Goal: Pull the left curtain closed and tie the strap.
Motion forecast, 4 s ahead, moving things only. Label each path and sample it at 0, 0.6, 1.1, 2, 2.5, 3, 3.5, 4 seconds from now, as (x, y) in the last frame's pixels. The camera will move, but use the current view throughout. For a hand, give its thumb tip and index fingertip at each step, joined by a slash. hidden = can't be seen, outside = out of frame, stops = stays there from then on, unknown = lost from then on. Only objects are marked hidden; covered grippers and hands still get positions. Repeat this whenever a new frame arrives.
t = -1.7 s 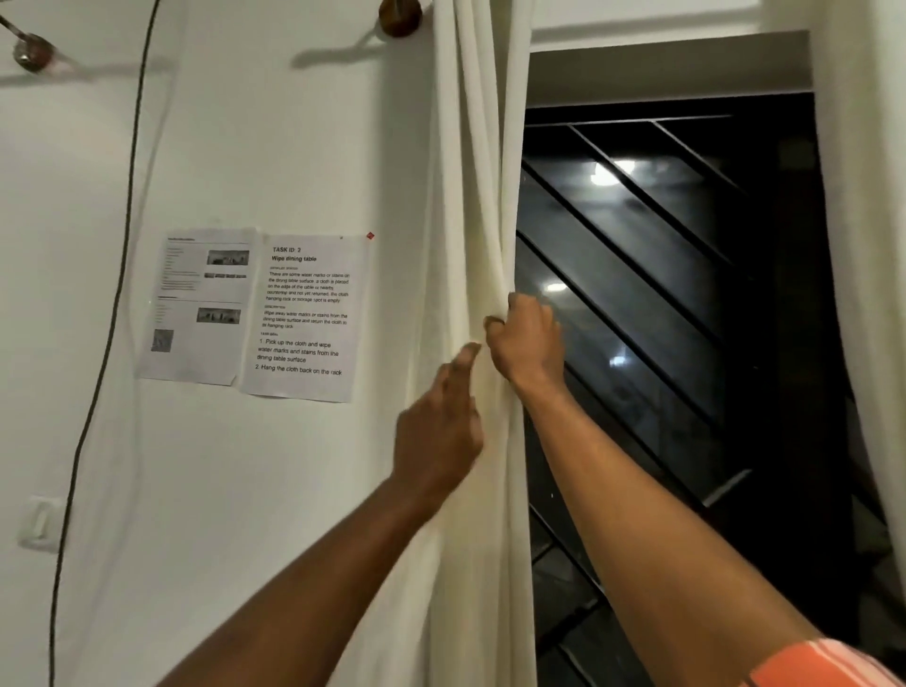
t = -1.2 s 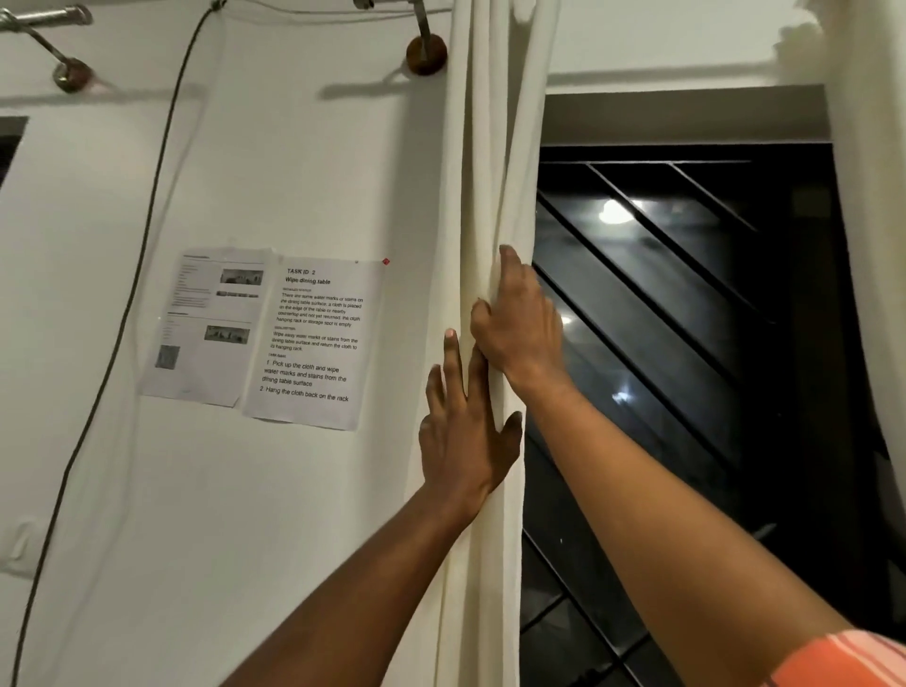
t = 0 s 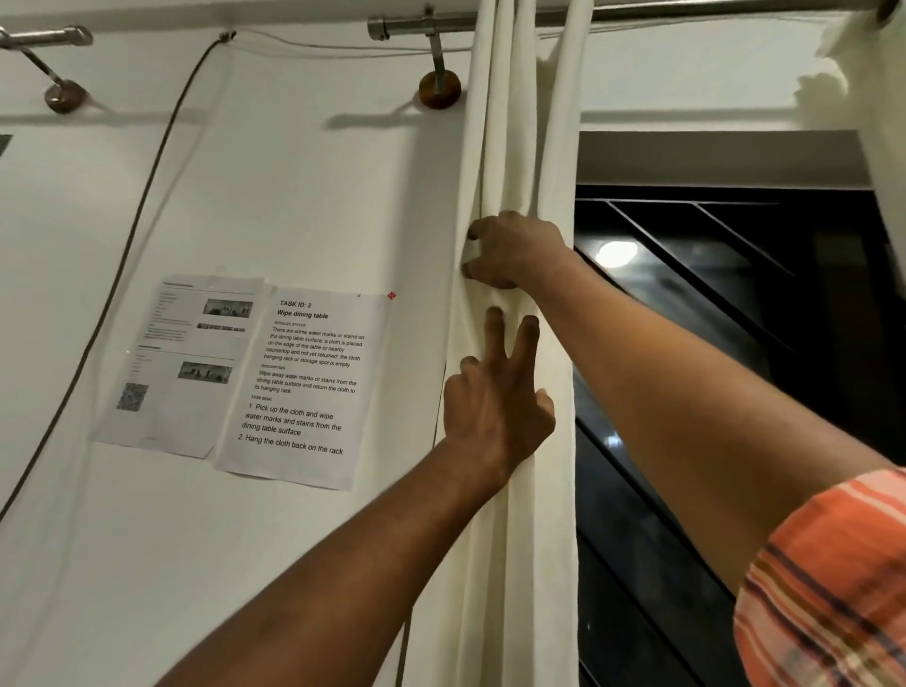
cream curtain panel: (510, 567) (515, 577) (545, 587) (498, 565) (482, 641) (462, 651) (493, 606) (511, 574)
left hand: (550, 387)/(528, 308) (521, 450)/(498, 438) (549, 632)/(520, 608) outside outside unknown
right hand: (471, 259)/(475, 234) (485, 292)/(487, 277) (460, 467)/(493, 490) (473, 633)/(484, 654) outside outside (491, 381)/(492, 374) (489, 260)/(491, 246)

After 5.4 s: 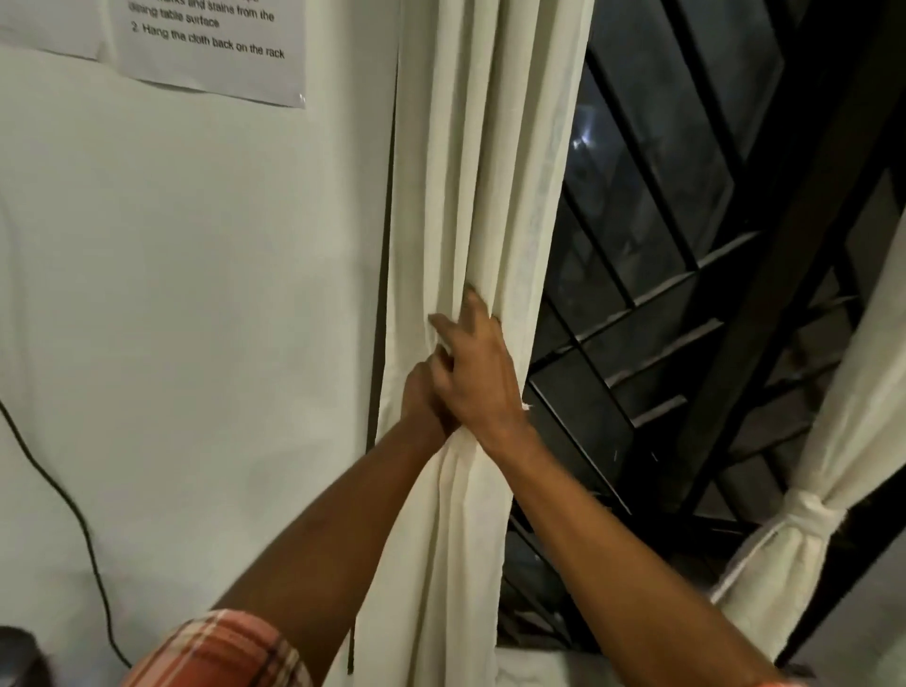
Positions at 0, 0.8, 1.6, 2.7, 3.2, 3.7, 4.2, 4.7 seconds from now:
cream curtain panel: (467, 255) (442, 284) (464, 289) (464, 289) (460, 297) (501, 311) (523, 312) (541, 311)
cream fabric tie strap: hidden hidden hidden (471, 501) (563, 462) (415, 491) hidden hidden
left hand: (470, 369)/(460, 360) (462, 433)/(417, 387) (457, 481)/(438, 444) (447, 473)/(436, 457) (437, 481)/(421, 457) (497, 521)/(487, 493) (531, 540)/(517, 495) (485, 508)/(475, 466)
right hand: (445, 347)/(439, 331) (443, 372)/(418, 374) (489, 459)/(462, 444) (464, 512)/(467, 504) (571, 468)/(571, 445) (495, 508)/(493, 527) (469, 517)/(487, 457) (504, 490)/(510, 461)

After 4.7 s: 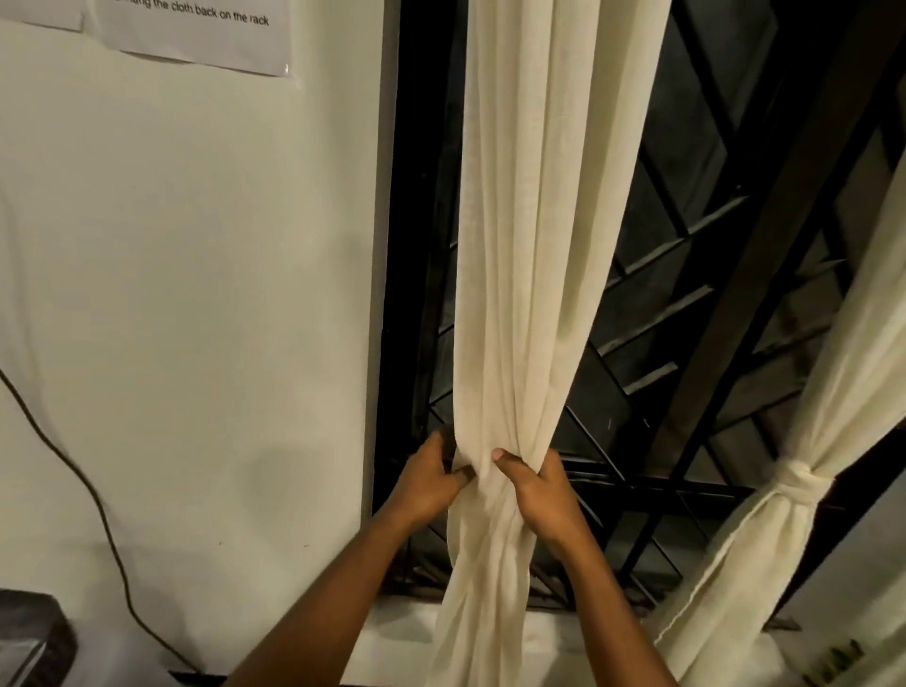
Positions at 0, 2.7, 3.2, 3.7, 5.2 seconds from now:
cream curtain panel: (531, 276) (486, 287) (470, 294) (491, 290) (459, 289)
cream fabric tie strap: hidden (478, 491) (447, 481) (441, 470) (454, 486)
left hand: (479, 467)/(470, 429) (493, 516)/(490, 491) unknown

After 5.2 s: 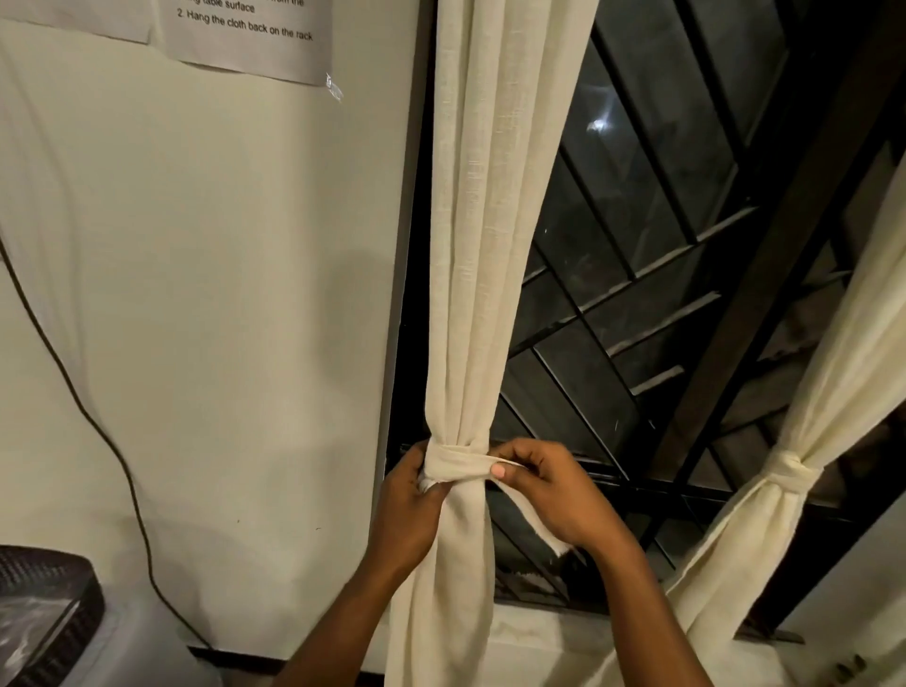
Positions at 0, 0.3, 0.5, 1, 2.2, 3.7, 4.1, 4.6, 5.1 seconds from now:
cream curtain panel: (476, 283) (485, 284) (492, 287) (482, 285) (503, 288) (488, 291) (493, 292) (467, 311) (468, 329)
cream fabric tie strap: (464, 463) (471, 463) (473, 469) (462, 464) (463, 444) (468, 456) (473, 453) (460, 408) (460, 408)
left hand: (456, 466)/(448, 437) (469, 469)/(462, 439) (477, 474)/(470, 447) (474, 471)/(451, 437) (433, 452)/(414, 420) (473, 476)/(476, 389) (466, 459)/(467, 397) (438, 533)/(426, 489) (448, 533)/(427, 488)
right hand: (491, 464)/(482, 468) (507, 442)/(501, 443) (500, 433)/(496, 443) (486, 432)/(468, 423) (462, 440)/(465, 415) (426, 496)/(464, 414) (452, 480)/(466, 425) (451, 520)/(465, 459) (444, 507)/(460, 483)

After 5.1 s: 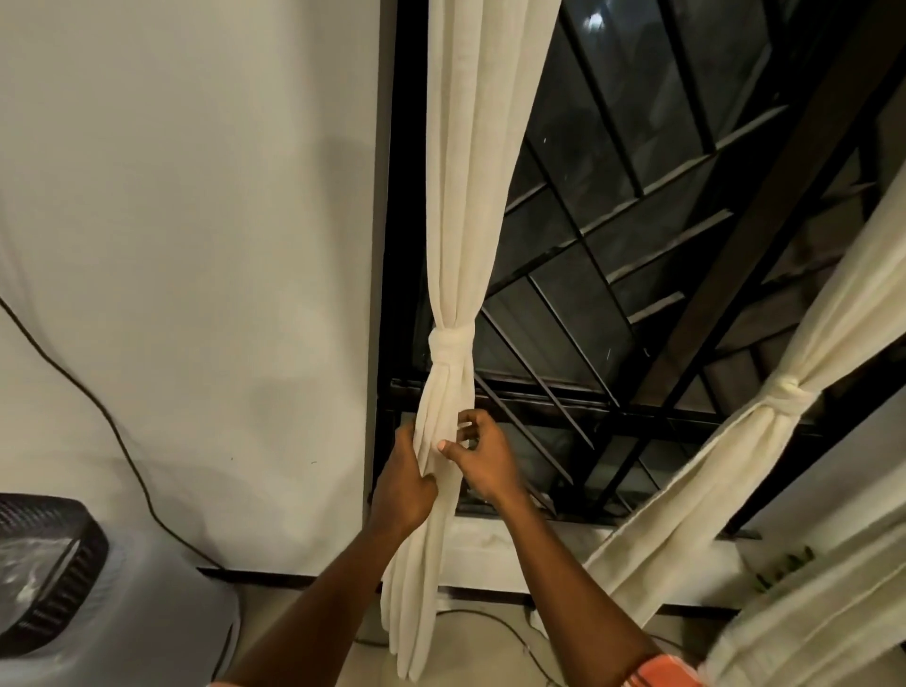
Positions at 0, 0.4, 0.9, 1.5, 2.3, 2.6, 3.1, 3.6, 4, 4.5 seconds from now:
cream curtain panel: (460, 255) (461, 277) (450, 357) (456, 404) (459, 386) (439, 406) (443, 424) (441, 425) (447, 412) (440, 400)
left hand: (444, 466)/(421, 423) (440, 438)/(420, 411) (446, 489)/(423, 470) (462, 527)/(444, 512) (390, 534)/(390, 535) (410, 581)/(407, 572) (415, 586)/(403, 566) (428, 573)/(420, 566) (419, 568)/(417, 572) (418, 568)/(417, 568)
right hand: (439, 442)/(455, 418) (447, 436)/(447, 423) (437, 493)/(444, 497) (459, 525)/(450, 529) (528, 516)/(525, 513) (462, 554)/(462, 571) (441, 565)/(450, 548) (438, 576)/(437, 568) (453, 552)/(450, 561) (430, 562)/(435, 556)

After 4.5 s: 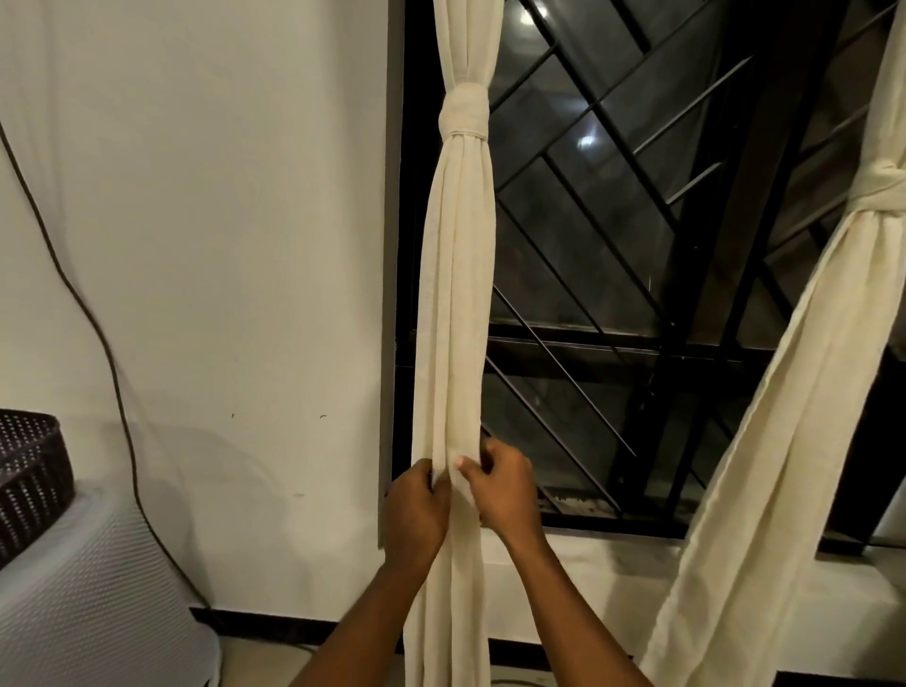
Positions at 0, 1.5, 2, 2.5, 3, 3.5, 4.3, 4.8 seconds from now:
cream curtain panel: (459, 227) (481, 244) (453, 230) (463, 204) (474, 206) (473, 215) (453, 217) (459, 222)
left hand: (443, 468)/(442, 474) (397, 499)/(384, 464) (496, 499)/(437, 441) (471, 389)/(445, 343) (508, 369)/(447, 330) (481, 405)/(474, 414) (477, 426)/(429, 389) (451, 433)/(450, 437)
right hand: (457, 453)/(464, 452) (500, 471)/(504, 477) (444, 436)/(458, 406) (441, 259)/(441, 227) (461, 256)/(463, 234) (446, 300)/(453, 274) (416, 343)/(428, 336) (474, 382)/(482, 369)

